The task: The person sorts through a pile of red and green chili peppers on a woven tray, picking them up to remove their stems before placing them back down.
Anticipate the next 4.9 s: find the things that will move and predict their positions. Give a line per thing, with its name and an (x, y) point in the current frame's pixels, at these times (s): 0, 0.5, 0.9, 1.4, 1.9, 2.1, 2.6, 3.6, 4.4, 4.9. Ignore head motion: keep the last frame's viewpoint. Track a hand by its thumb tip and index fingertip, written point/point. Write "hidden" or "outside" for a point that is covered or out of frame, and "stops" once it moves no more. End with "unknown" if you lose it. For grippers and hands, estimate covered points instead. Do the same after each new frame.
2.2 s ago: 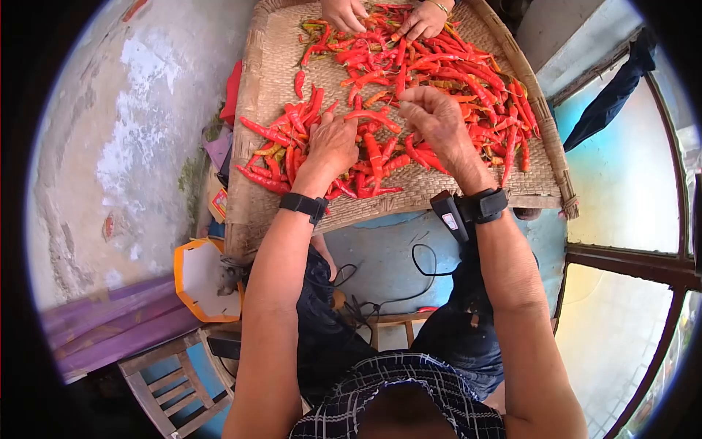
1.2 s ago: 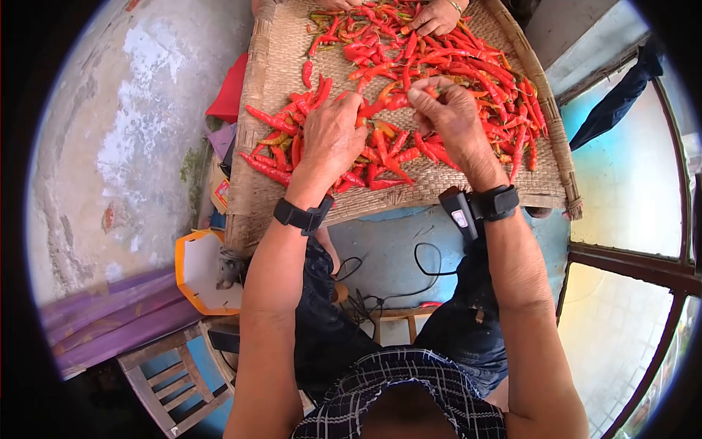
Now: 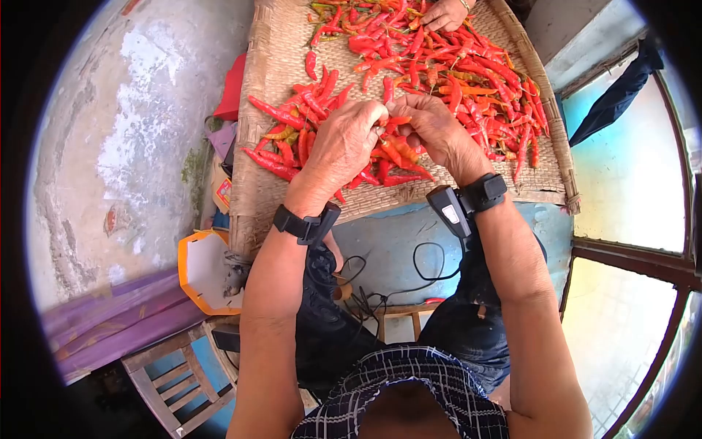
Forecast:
left hand: (378, 126)/(380, 116) (371, 135)/(376, 121) (373, 145)/(378, 129) (361, 156)/(372, 135) (385, 160)/(385, 145) (381, 160)/(383, 150) (371, 140)/(368, 130) (332, 81)/(332, 85) (366, 146)/(353, 142) (368, 143)/(363, 136)
right hand: (385, 103)/(392, 116) (453, 63)/(444, 69) (395, 150)/(396, 137) (407, 126)/(415, 123) (483, 71)/(474, 71) (413, 115)/(406, 102) (420, 85)/(422, 88) (432, 118)/(431, 113) (442, 69)/(429, 81) (381, 147)/(379, 136)

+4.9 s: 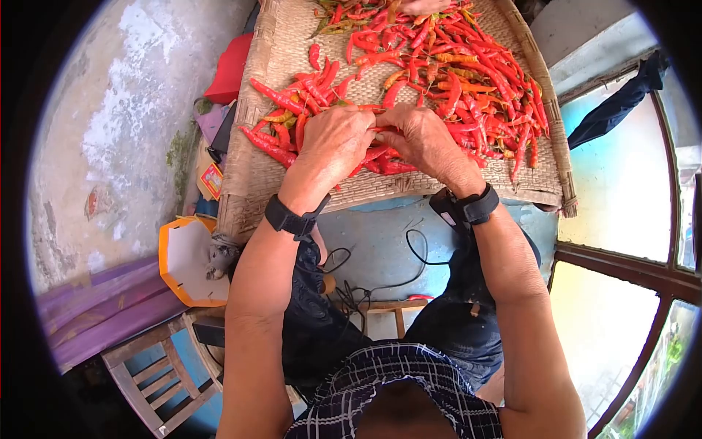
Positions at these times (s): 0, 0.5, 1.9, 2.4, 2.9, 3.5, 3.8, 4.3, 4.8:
light green chili pepper: hidden hidden (464, 65) (428, 69) stops
orange-red chili pepper: hidden hidden hidden hidden hidden hidden hidden (377, 77) (409, 88)
short red chili pepper: hidden hidden hidden hidden hidden hidden hidden (360, 90) (367, 105)
left hand: (369, 132)/(364, 125) (366, 129)/(373, 121) (379, 150)/(366, 141) (365, 139)/(365, 132) (366, 129)/(370, 116) (371, 122)/(364, 109) (397, 171)/(397, 152) (382, 112)/(382, 107) (379, 117)/(381, 115)
right hand: (382, 137)/(380, 126) (440, 84)/(440, 80) (456, 73)/(446, 76) (389, 148)/(387, 135) (460, 76)/(456, 73) (411, 121)/(414, 115) (462, 76)/(457, 73) (418, 94)/(412, 89) (399, 103)/(400, 110)

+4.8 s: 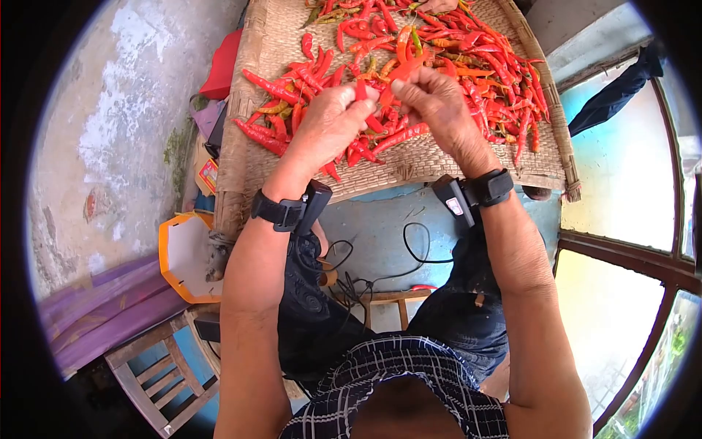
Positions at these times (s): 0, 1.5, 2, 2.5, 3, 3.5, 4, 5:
short red chili pepper: (361, 91) (392, 102) hidden hidden hidden hidden hidden hidden
left hand: (373, 102)/(376, 100) (379, 110)/(376, 100) (381, 143)/(386, 126) (368, 132)/(379, 114) (362, 127)/(363, 120) (359, 149)/(355, 134) (360, 102)/(354, 103) (352, 133)/(358, 125)
right hand: (393, 87)/(394, 95) (391, 116)/(388, 99) (416, 85)/(419, 82) (404, 126)/(393, 117) (466, 56)/(458, 56) (413, 135)/(408, 125) (496, 48)/(480, 49) (381, 128)/(378, 114)

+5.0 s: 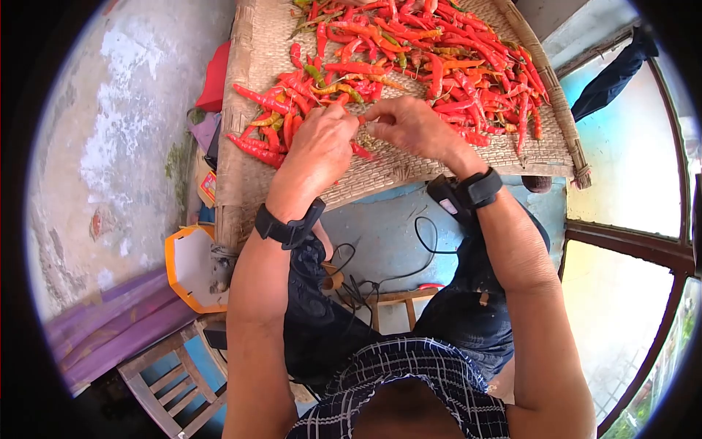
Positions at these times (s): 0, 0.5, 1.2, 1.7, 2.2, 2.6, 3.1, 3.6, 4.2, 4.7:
slender orange chili pepper: hidden hidden (356, 136) (356, 136) (371, 132) (366, 110) (367, 102) stops
small yellow-green chili pepper: hidden hidden (362, 143) (362, 143) (362, 143) (362, 143) (362, 143) (362, 143) (362, 143) (377, 116)
stubby red chili pepper: hidden hidden hidden hidden hidden hidden (353, 116) (368, 122) hidden hidden
left hand: (342, 137)/(347, 130) (316, 106)/(318, 98) (343, 106)/(343, 100) (338, 131)/(340, 129) (348, 131)/(343, 130) (335, 111)/(334, 102) (346, 124)/(341, 115) (357, 135)/(357, 120) (338, 133)/(344, 124) (352, 118)/(353, 108)
right hand: (370, 130)/(367, 116) (376, 155)/(371, 143) (364, 126)/(367, 119) (471, 35)/(455, 37) (378, 131)/(373, 118) (399, 112)/(400, 110) (406, 77)/(404, 75) (373, 122)/(378, 116) (465, 51)/(464, 42) (375, 121)/(371, 105)

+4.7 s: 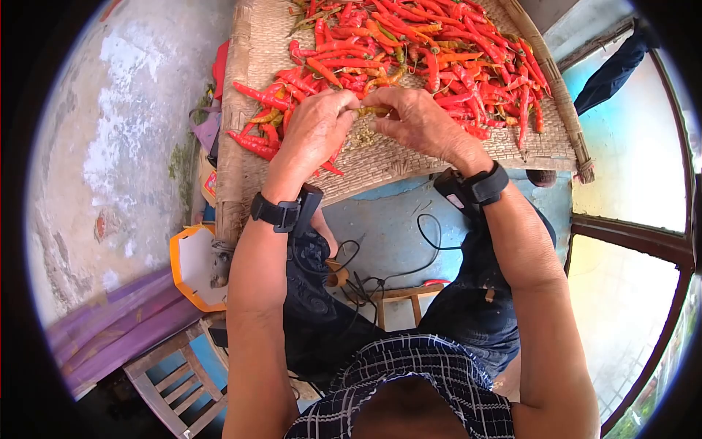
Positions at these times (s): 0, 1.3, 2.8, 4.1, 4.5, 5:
left hand: (351, 114)/(353, 104) (346, 75)/(353, 76) (334, 107)/(334, 98) (344, 113)/(350, 95) (358, 118)/(358, 97) (340, 123)/(345, 101)
right hand: (375, 116)/(370, 100) (366, 121)/(369, 116) (436, 47)/(428, 48) (367, 96)/(368, 95) (366, 102)/(377, 112) (459, 32)/(442, 37)

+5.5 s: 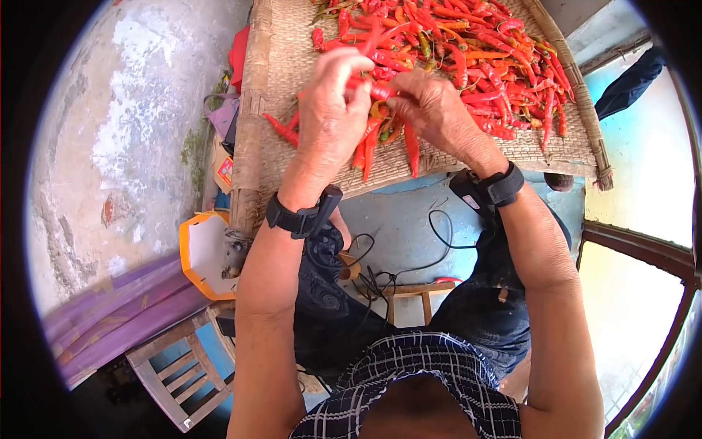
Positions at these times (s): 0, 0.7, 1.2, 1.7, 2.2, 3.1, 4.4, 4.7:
yellow-orange chili pepper: hidden (394, 95) (418, 75) hidden hidden hidden hidden hidden
long tapered red chili pepper: (412, 146) (412, 146) (412, 146) (412, 146) (412, 146) (444, 52) hidden hidden
red chili pepper with orange end: hidden hidden hidden hidden hidden hidden (381, 87) (486, 31)
left hand: (367, 91)/(373, 69) (383, 126)/(381, 118) (382, 93)/(376, 88) (369, 103)/(360, 104) (382, 130)/(374, 113) (386, 103)/(388, 88) (390, 81)/(387, 75) (392, 125)/(385, 107)
right hand: (393, 101)/(391, 90) (476, 44)/(467, 50) (407, 88)/(406, 88) (408, 79)/(407, 95) (491, 33)/(467, 36) (435, 58)/(430, 77) (379, 124)/(389, 131) (473, 36)/(455, 38)

